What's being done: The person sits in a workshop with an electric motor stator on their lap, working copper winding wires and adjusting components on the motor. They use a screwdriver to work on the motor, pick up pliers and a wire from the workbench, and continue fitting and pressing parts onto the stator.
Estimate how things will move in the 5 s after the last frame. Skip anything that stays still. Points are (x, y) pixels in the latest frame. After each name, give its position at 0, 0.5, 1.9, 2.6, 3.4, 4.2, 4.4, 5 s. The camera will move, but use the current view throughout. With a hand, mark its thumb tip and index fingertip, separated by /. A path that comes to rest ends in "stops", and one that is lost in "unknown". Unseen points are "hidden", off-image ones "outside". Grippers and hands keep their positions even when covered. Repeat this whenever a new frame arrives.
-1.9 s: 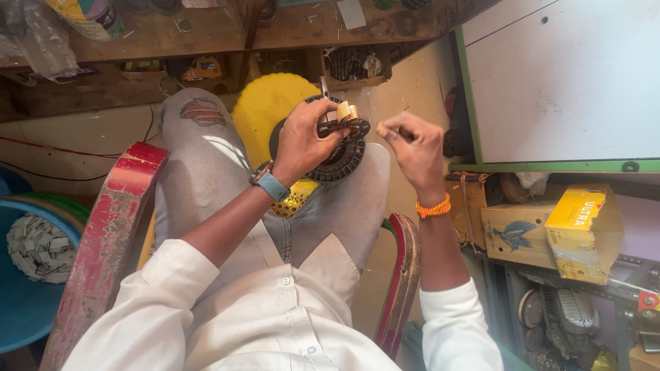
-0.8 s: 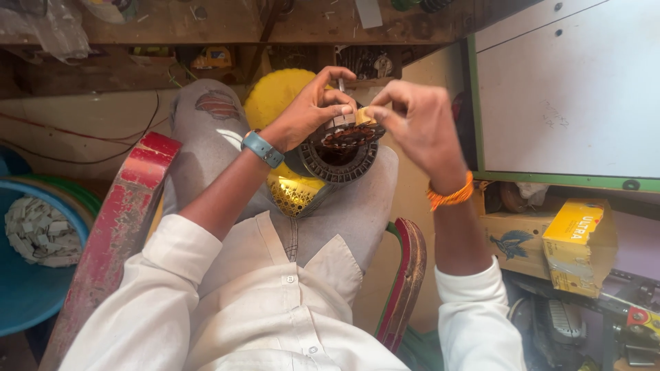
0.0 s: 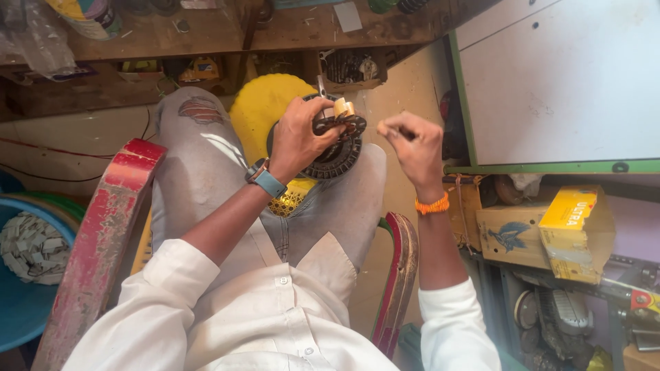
thin dark wire guide tube: (404, 132) (358, 88) (400, 133) (352, 81) (373, 139) (403, 144) (396, 109) (353, 71)
left hand: (342, 127)/(332, 107) (344, 123)/(334, 95) (343, 127)/(333, 108) (327, 87)/(323, 78) (336, 103)/(339, 80) (345, 125)/(336, 104) (341, 126)/(331, 106) (331, 100)/(323, 75)
right hand: (382, 125)/(381, 126) (345, 92)/(346, 88) (384, 123)/(385, 123) (342, 92)/(343, 87) (356, 134)/(361, 136) (387, 133)/(384, 127) (379, 97)/(376, 90) (337, 77)/(339, 75)

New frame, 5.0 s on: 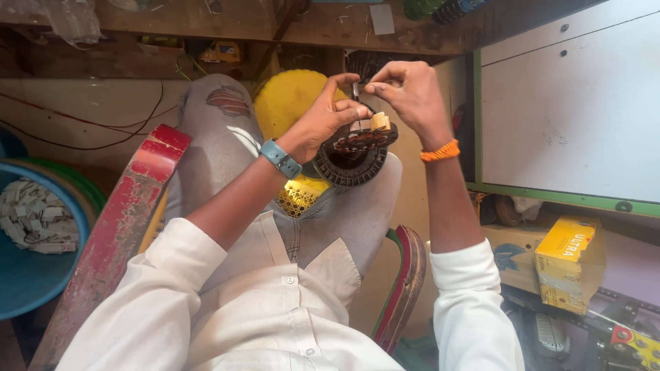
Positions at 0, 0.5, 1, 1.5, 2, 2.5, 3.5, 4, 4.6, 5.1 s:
thin dark wire guide tube: (388, 82) (389, 126) (390, 165) (413, 125) (382, 91) (389, 160) (412, 110) (395, 80) (371, 174) (423, 152)
left hand: (361, 109)/(354, 80) (367, 113)/(368, 102) (375, 141)/(373, 105) (367, 139)/(361, 114) (352, 103)/(352, 83) (366, 115)/(367, 103) (366, 136)/(358, 120) (365, 115)/(365, 84) (363, 110)/(367, 98) (371, 134)/(360, 117)
right hand: (370, 86)/(372, 84) (365, 167)/(369, 166) (382, 160)/(384, 158) (393, 117)/(394, 118) (364, 92)/(365, 90) (374, 153)/(382, 153) (393, 101)/(396, 102) (377, 83)/(380, 82) (359, 167)/(362, 166) (412, 137)/(414, 139)

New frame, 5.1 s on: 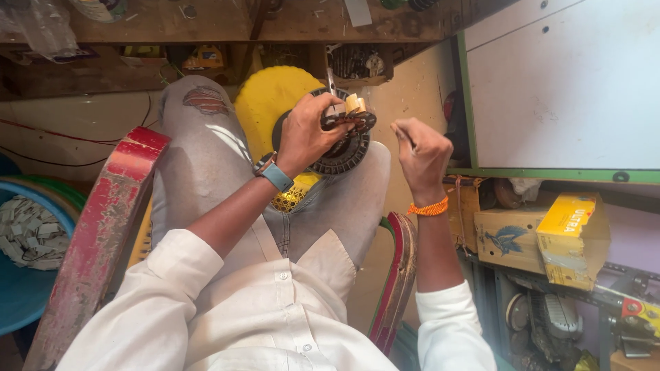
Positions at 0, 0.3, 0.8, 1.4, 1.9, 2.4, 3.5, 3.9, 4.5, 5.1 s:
thin dark wire guide tube: (406, 137) (399, 110) (360, 81) (374, 133) (392, 148) (407, 134) (376, 107) (367, 160) (410, 105) (361, 67)
left hand: (353, 124)/(341, 108) (353, 124)/(339, 109) (336, 90)/(335, 75) (344, 108)/(346, 84) (353, 129)/(353, 94) (351, 127)/(342, 106) (345, 110)/(349, 95) (348, 105)/(351, 96) (351, 124)/(342, 104) (340, 95)/(337, 73)
right hand: (394, 123)/(397, 125) (383, 95)/(389, 96) (350, 84)/(353, 81) (355, 122)/(361, 121) (375, 141)/(376, 141) (387, 127)/(390, 131) (358, 106)/(362, 105) (353, 155)/(356, 156) (390, 99)/(393, 103) (345, 74)/(347, 73)

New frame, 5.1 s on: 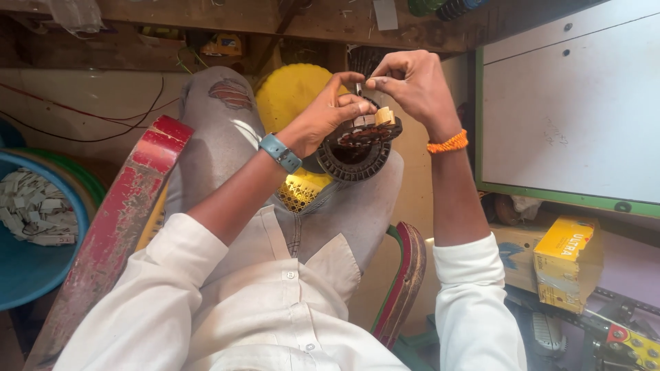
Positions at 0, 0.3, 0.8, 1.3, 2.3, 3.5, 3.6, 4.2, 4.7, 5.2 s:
motor stator with copper windings and shaft: (368, 130) (363, 129) (369, 130) (366, 127) (365, 128) (359, 168) (360, 169) (357, 169) (358, 140) (347, 138)
thin dark wire guide tube: (390, 76) (401, 127) (397, 167) (429, 114) (394, 154) hidden hidden (387, 198) (382, 189) (382, 188)
left hand: (365, 102)/(362, 79) (367, 113)/(370, 96) (375, 145)/(374, 109) (367, 133)/(360, 112) (363, 109)/(365, 89) (358, 190)/(360, 180) (357, 191)/(360, 181) (349, 191)/(357, 180) (352, 154)/(351, 128) (338, 151)/(339, 123)
right hand: (373, 82)/(375, 80) (382, 121)/(391, 121) (386, 163)/(387, 160) (409, 104)/(410, 109) (378, 146)/(383, 147) (379, 191)/(377, 189) (379, 193)/(378, 190) (376, 191)/(376, 183) (367, 181)/(371, 180) (367, 179)/(368, 180)

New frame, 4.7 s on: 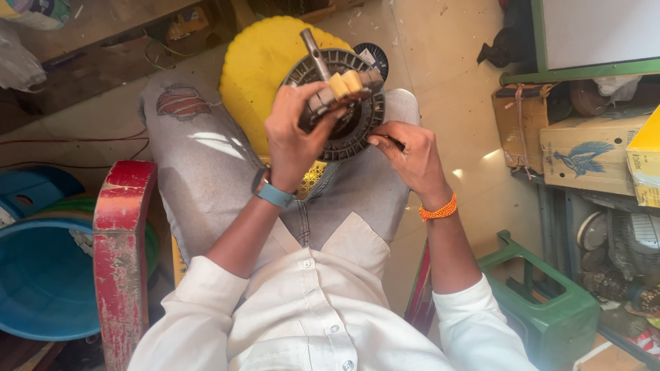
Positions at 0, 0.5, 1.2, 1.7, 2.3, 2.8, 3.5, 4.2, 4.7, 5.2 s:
motor stator with copper windings and shaft: (341, 98) (333, 97) (326, 90) (327, 90) (326, 87) (324, 92) (321, 97) (320, 96) (322, 84) (322, 79)
thin dark wire guide tube: (392, 141) (390, 143) (383, 140) (377, 134) (368, 138) (363, 147) (360, 149) (359, 146) (357, 134) (356, 123)
left hand: (341, 115)/(326, 87) (326, 116)/(315, 82) (317, 103)/(306, 68) (322, 103)/(310, 65) (331, 100)/(316, 67) (323, 101)/(302, 67) (317, 104)/(298, 70) (315, 105)/(299, 76) (315, 93)/(298, 62) (319, 87)/(302, 59)
right hand: (371, 138)/(377, 134) (367, 140)/(373, 136) (361, 139)/(366, 133) (357, 137)/(357, 123) (352, 142)/(346, 134) (347, 150)/(344, 140) (346, 153)/(343, 142) (345, 152)/(342, 140) (343, 138)/(340, 127) (344, 129)/(339, 117)

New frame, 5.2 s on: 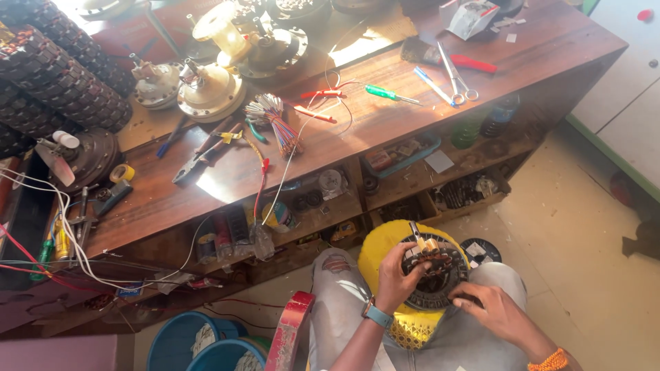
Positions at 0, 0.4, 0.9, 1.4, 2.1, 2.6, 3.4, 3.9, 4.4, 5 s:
left hand: (428, 264)/(416, 247) (429, 266)/(416, 249) (430, 269)/(416, 252) (430, 267)/(417, 251) (395, 265)/(395, 241) (377, 254)/(389, 250) (368, 251)/(388, 248) stops

